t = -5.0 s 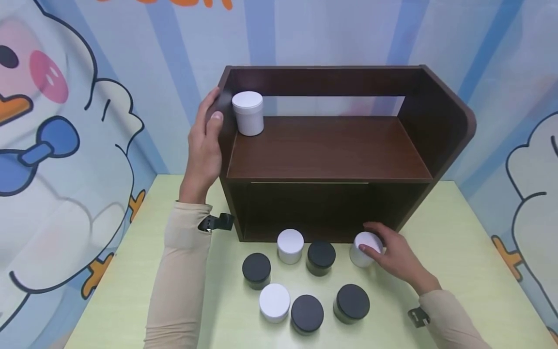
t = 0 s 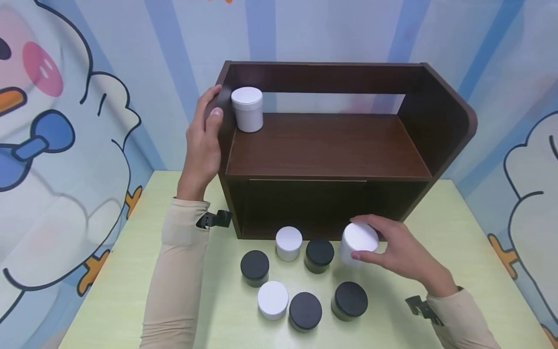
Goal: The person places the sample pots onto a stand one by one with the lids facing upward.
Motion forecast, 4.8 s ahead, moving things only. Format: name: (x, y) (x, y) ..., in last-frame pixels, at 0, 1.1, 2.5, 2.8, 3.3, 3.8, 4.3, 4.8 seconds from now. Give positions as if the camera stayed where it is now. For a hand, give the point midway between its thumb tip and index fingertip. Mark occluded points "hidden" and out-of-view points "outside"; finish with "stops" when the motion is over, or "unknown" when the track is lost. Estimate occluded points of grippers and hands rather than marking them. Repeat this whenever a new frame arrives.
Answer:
white sample pot: (358, 243) (352, 234) (343, 216) (339, 212) (331, 202) (318, 188) (302, 170) (288, 157)
right hand: (345, 235) (340, 227) (333, 208) (328, 207) (320, 198) (308, 183) (292, 165) (280, 154)

